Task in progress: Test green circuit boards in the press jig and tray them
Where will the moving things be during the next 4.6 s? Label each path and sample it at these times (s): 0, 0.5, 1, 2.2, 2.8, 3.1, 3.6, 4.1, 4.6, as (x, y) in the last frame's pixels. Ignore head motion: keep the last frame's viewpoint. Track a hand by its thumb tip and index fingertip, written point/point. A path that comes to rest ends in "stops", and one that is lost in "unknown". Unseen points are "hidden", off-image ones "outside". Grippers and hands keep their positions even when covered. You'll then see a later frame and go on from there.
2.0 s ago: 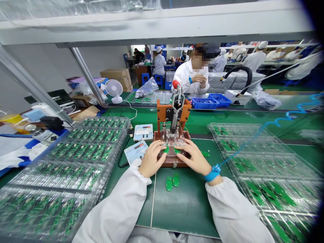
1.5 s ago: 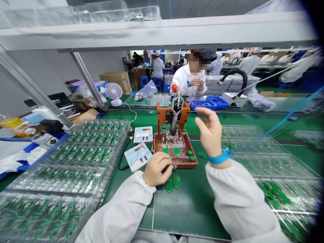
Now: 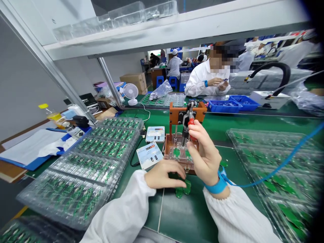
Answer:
left hand: (188, 183)/(184, 180) (156, 159)/(159, 139) (154, 159)/(156, 137) (159, 144)/(159, 132) (214, 167)/(208, 151) (237, 194)/(216, 152) (247, 215)/(218, 158) (248, 215)/(217, 164) (247, 221)/(218, 164)
right hand: (189, 143)/(188, 132) (189, 144)/(188, 132) (188, 144)/(188, 132) (191, 144)/(187, 131) (265, 142)/(216, 124) (256, 143)/(209, 122) (257, 142)/(215, 123) (259, 141)/(219, 124) (256, 140)/(219, 124)

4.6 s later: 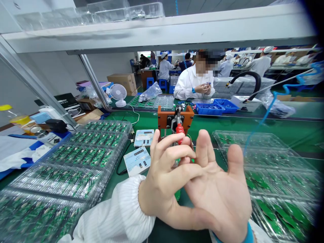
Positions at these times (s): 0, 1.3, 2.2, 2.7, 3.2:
red-handled press lever: (180, 132) (180, 132) (180, 132) (179, 135) (181, 82)

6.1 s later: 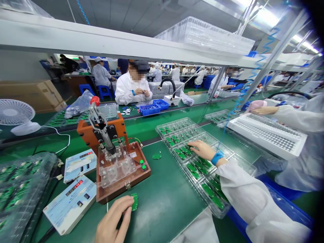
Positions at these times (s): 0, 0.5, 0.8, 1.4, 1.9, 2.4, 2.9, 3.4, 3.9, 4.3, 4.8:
red-handled press lever: (95, 101) (95, 101) (95, 101) (95, 101) (95, 101) (95, 101) (95, 101) (95, 101) (82, 93) (95, 148) (101, 150)
green oval circuit board: (126, 215) (126, 215) (126, 215) (127, 215) (109, 191) (113, 176) stops
green oval circuit board: (134, 202) (134, 202) (134, 202) (134, 205) (132, 180) (127, 170) (126, 170) (121, 172) (121, 172) (121, 172) hidden
left hand: (129, 211)/(132, 204) (127, 210)/(131, 205) (114, 209)/(118, 205) (126, 224)/(128, 215) (109, 198)/(109, 193) (112, 180)/(113, 176) (112, 180)/(113, 177) (118, 189)/(120, 186) (136, 202)/(139, 196) (136, 201)/(140, 195) (110, 197)/(111, 203)
right hand: (189, 148)/(187, 145) (193, 150)/(193, 150) (196, 155)/(191, 156) (135, 213)/(132, 204) (133, 188)/(129, 183) (127, 174)/(124, 169) (127, 174)/(124, 169) (133, 139)/(128, 134) (76, 89)/(71, 80) (103, 155)/(84, 147) (103, 165)/(92, 157)

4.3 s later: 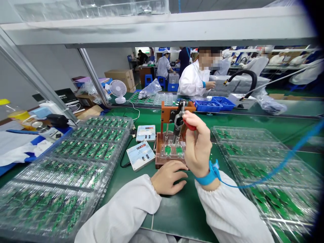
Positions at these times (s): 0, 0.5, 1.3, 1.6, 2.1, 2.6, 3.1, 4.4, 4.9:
red-handled press lever: (190, 122) (184, 126) stops
green oval circuit board: hidden hidden hidden hidden hidden hidden (107, 153) (101, 152) (101, 152)
left hand: (186, 181)/(189, 178) (169, 165)/(169, 169) (147, 159)/(150, 138) (143, 159)/(145, 137) (143, 160)/(146, 137) (146, 161)/(148, 140) (110, 154)/(112, 152) (102, 150)/(100, 150) (108, 150)/(99, 154)
right hand: (189, 131)/(184, 119) (178, 138)/(180, 128) (178, 139)/(182, 128) (178, 140)/(181, 127) (177, 140)/(181, 128) (174, 142)/(182, 127) stops

